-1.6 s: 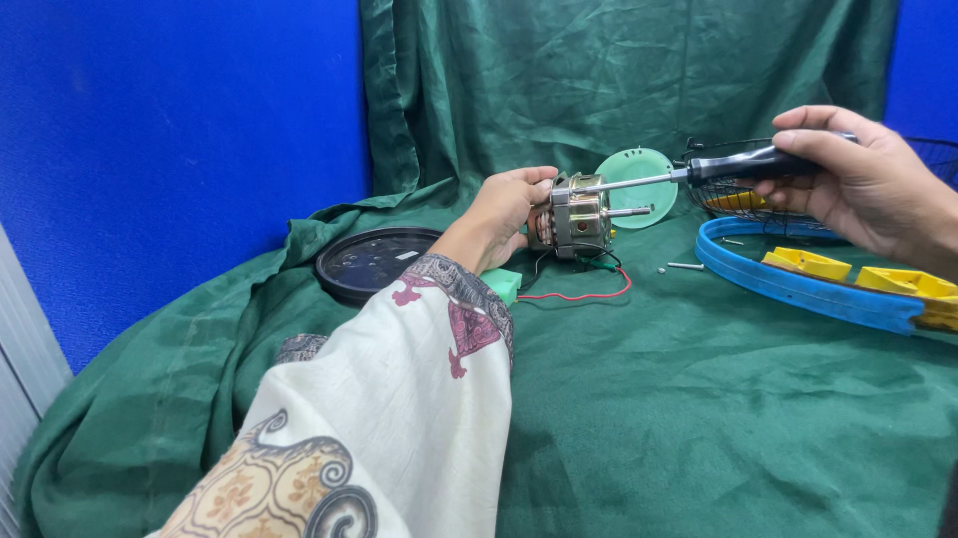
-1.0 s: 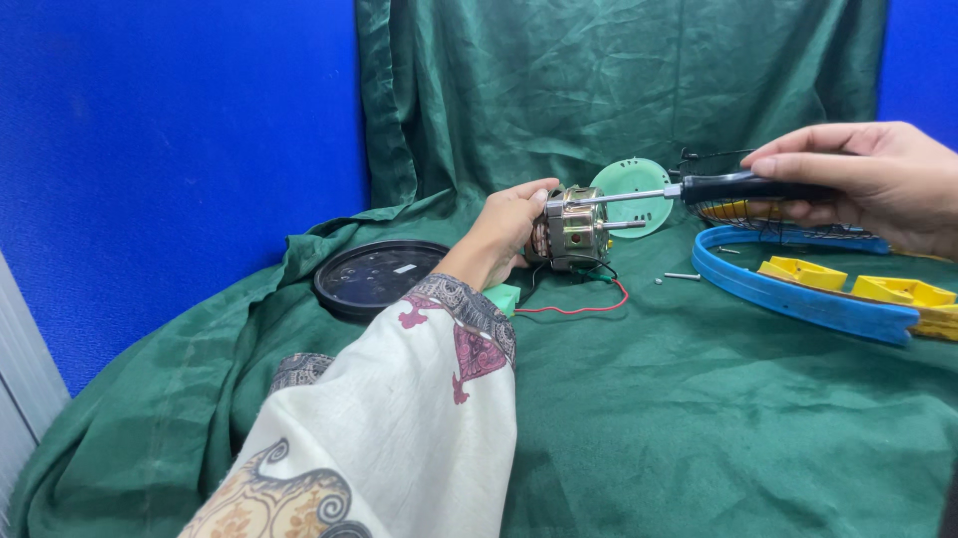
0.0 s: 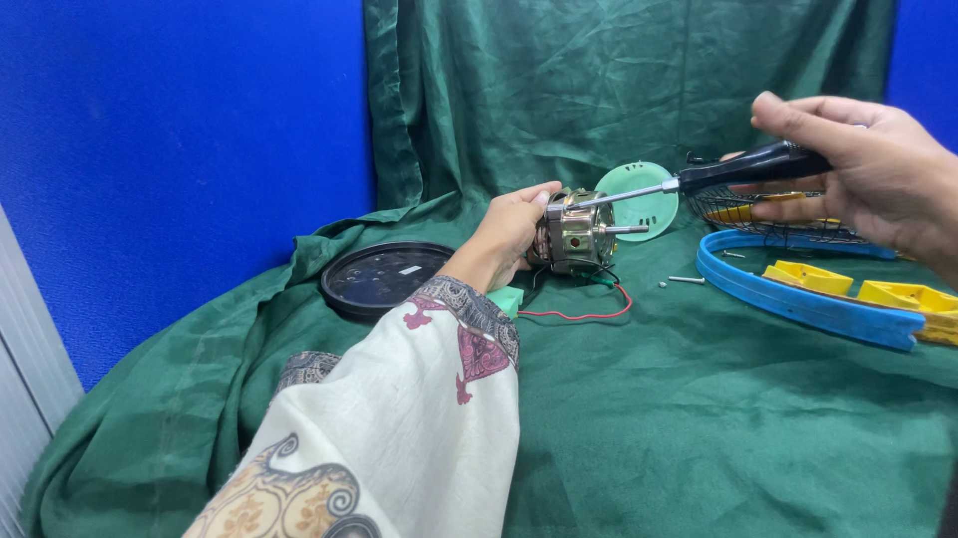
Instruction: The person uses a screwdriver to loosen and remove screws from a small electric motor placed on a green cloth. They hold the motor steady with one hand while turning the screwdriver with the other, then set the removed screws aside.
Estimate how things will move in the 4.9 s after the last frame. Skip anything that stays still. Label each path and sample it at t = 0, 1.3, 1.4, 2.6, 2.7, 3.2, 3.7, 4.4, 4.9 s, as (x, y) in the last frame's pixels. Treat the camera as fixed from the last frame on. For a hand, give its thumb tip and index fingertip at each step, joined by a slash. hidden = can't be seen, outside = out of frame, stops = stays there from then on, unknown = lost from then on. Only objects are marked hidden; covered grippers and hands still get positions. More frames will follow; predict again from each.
black-handled screwdriver: (704, 178) (706, 218) (706, 213) (711, 163) (711, 166) (707, 153) (706, 156) (696, 166) (699, 170)
right hand: (769, 141)/(768, 113) (760, 250)/(785, 221) (764, 237)/(784, 214) (767, 111)/(777, 123) (770, 114)/(771, 129) (754, 133)/(776, 104) (768, 117)/(785, 96) (756, 142)/(805, 106) (760, 138)/(798, 97)

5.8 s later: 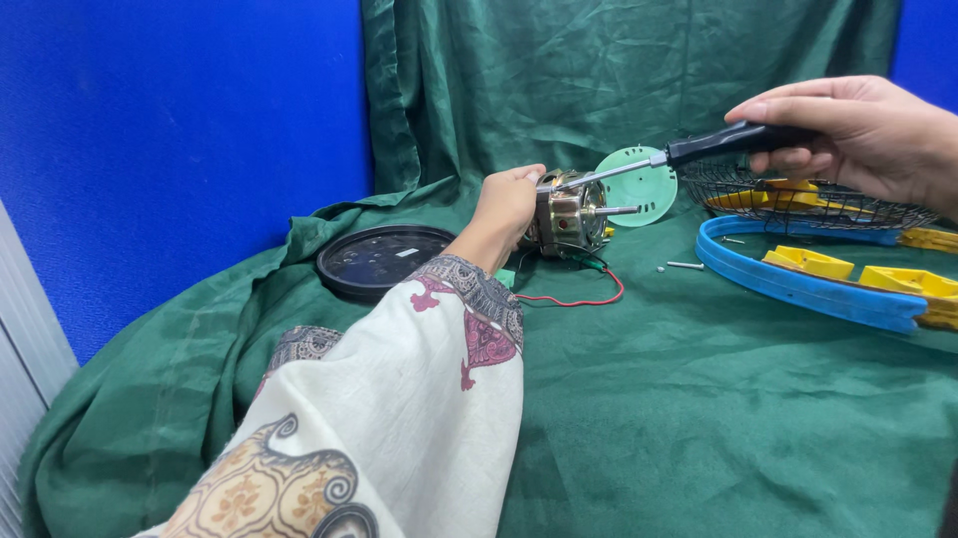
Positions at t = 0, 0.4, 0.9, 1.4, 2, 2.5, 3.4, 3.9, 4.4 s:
black-handled screwdriver: (692, 149) (696, 178) (691, 193) (698, 174) (698, 182) (700, 191) (702, 170) (700, 159) (694, 166)
right hand: (766, 109)/(738, 122) (762, 133)/(730, 158) (746, 200)/(747, 148) (745, 167)/(768, 142) (762, 183)/(788, 143) (752, 183)/(733, 182) (797, 117)/(774, 159) (801, 106)/(761, 140) (799, 108)/(762, 139)

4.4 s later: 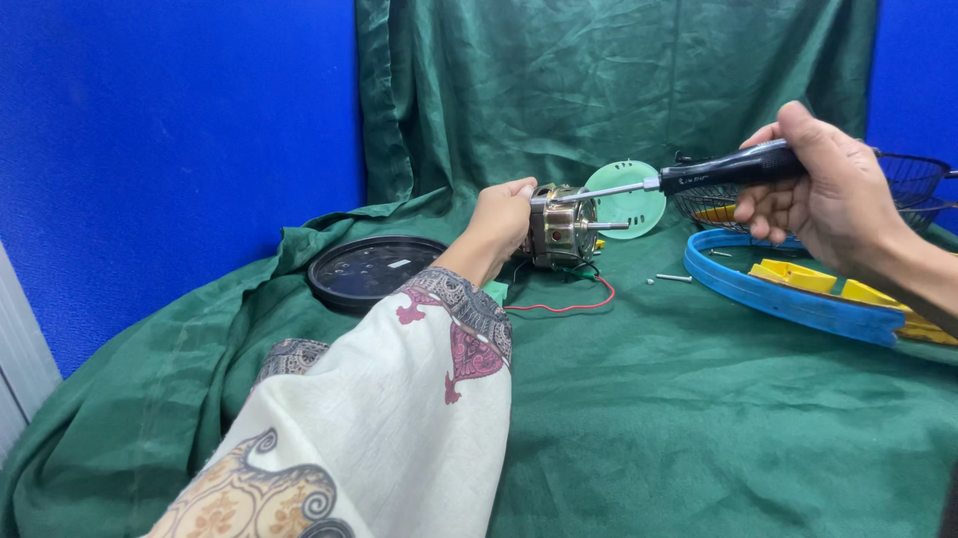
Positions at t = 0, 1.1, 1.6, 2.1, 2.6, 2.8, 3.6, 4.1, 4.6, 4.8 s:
black-handled screwdriver: (687, 176) (680, 199) (680, 201) (683, 194) (687, 189) (685, 194) (684, 198) (683, 204) stops
left hand: (531, 183)/(540, 179) (530, 184)/(527, 175) (523, 195)/(516, 185) (523, 197)/(536, 191) (527, 193)/(530, 196) stops
right hand: (789, 121)/(753, 151) (738, 170)/(722, 205) (745, 201)/(730, 179) (748, 197)/(744, 168) (762, 179)/(757, 159) (754, 204)/(747, 172) (752, 176)/(739, 163) (753, 196)/(736, 174) (747, 221)/(741, 152) (748, 194)/(735, 172)

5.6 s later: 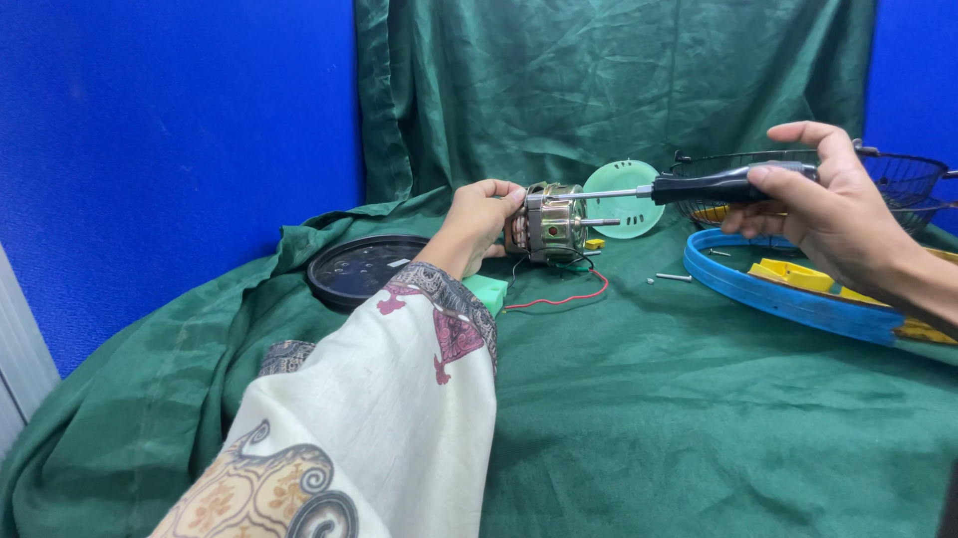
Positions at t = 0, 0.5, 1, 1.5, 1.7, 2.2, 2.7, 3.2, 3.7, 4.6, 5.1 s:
black-handled screwdriver: (681, 188) (680, 190) (681, 204) (681, 208) (686, 188) (687, 189) (684, 201) (686, 193) (682, 207) (686, 193) (684, 199)
right hand: (765, 180)/(765, 148) (760, 176)/(750, 162) (754, 184)/(730, 186) (743, 191)/(732, 174) (755, 193)/(749, 152) (762, 183)/(750, 156) (752, 171)/(733, 167) (759, 165)/(744, 177) (759, 167)/(720, 207) (760, 185)/(741, 151) (753, 172)/(731, 168)

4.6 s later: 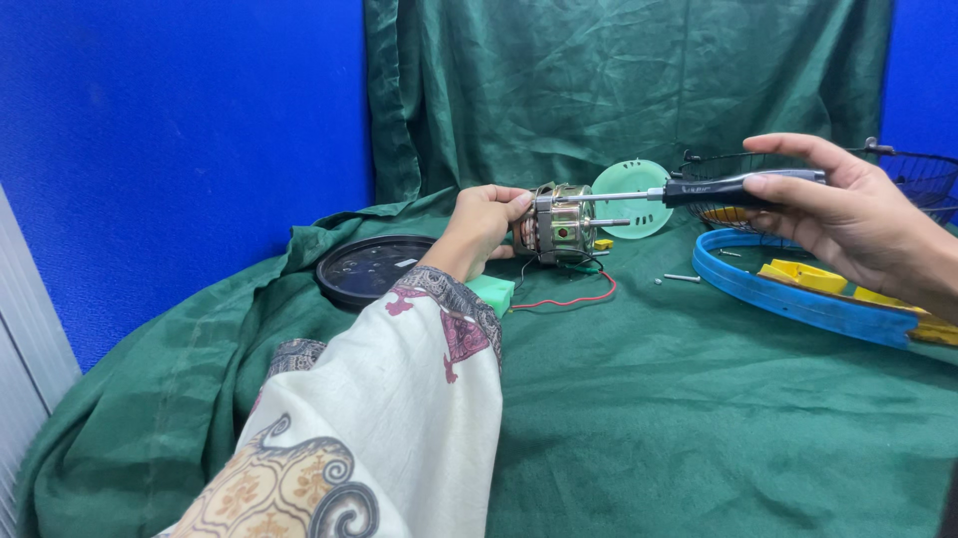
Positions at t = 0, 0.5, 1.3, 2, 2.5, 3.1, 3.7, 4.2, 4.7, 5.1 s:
black-handled screwdriver: (695, 193) (693, 198) (695, 204) (697, 199) (696, 202) (699, 187) (698, 189) (698, 201) (697, 198) (716, 186)
left hand: (528, 196)/(532, 199) (528, 195)/(532, 199) (528, 195)/(532, 199) (527, 195)/(530, 200) (523, 194)/(528, 198) (525, 192)/(528, 198) (525, 194)/(526, 200) (524, 192)/(525, 200) (528, 191)/(521, 203) (552, 171)/(541, 173)
right hand: (770, 184)/(751, 149) (763, 171)/(741, 167) (757, 188)/(766, 148) (758, 186)/(782, 163) (756, 182)/(746, 169) (765, 194)/(761, 166) (767, 190)/(761, 163) (760, 193)/(757, 160) (737, 210)/(735, 184) (777, 181)/(771, 172)

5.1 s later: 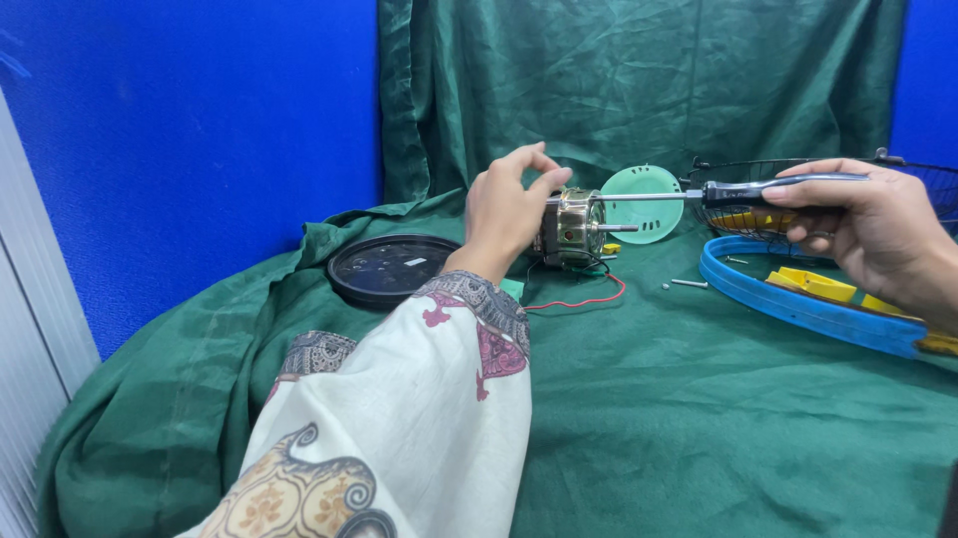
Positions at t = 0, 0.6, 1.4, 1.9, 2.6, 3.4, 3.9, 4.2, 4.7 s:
black-handled screwdriver: (726, 194) (738, 182) (753, 181) (746, 189) (742, 194) (744, 185) (745, 186) (755, 193) (764, 187)
long silver screw: (581, 199) hidden hidden hidden hidden hidden (689, 288) stops
left hand: (562, 175)/(551, 176) (596, 205)/(535, 169) (581, 200)/(547, 198) (586, 200)/(535, 192) (592, 205)/(569, 204) (621, 205)/(605, 202) (606, 211)/(523, 167) (609, 217)/(551, 202) (606, 244)/(515, 178)
right hand: (787, 191)/(781, 181) (803, 183)/(796, 176) (794, 207)/(757, 218) (793, 208)/(762, 225) (792, 211)/(761, 226) (816, 198)/(756, 217) (806, 191)/(761, 214) (810, 193)/(766, 219) (785, 208)/(748, 203)

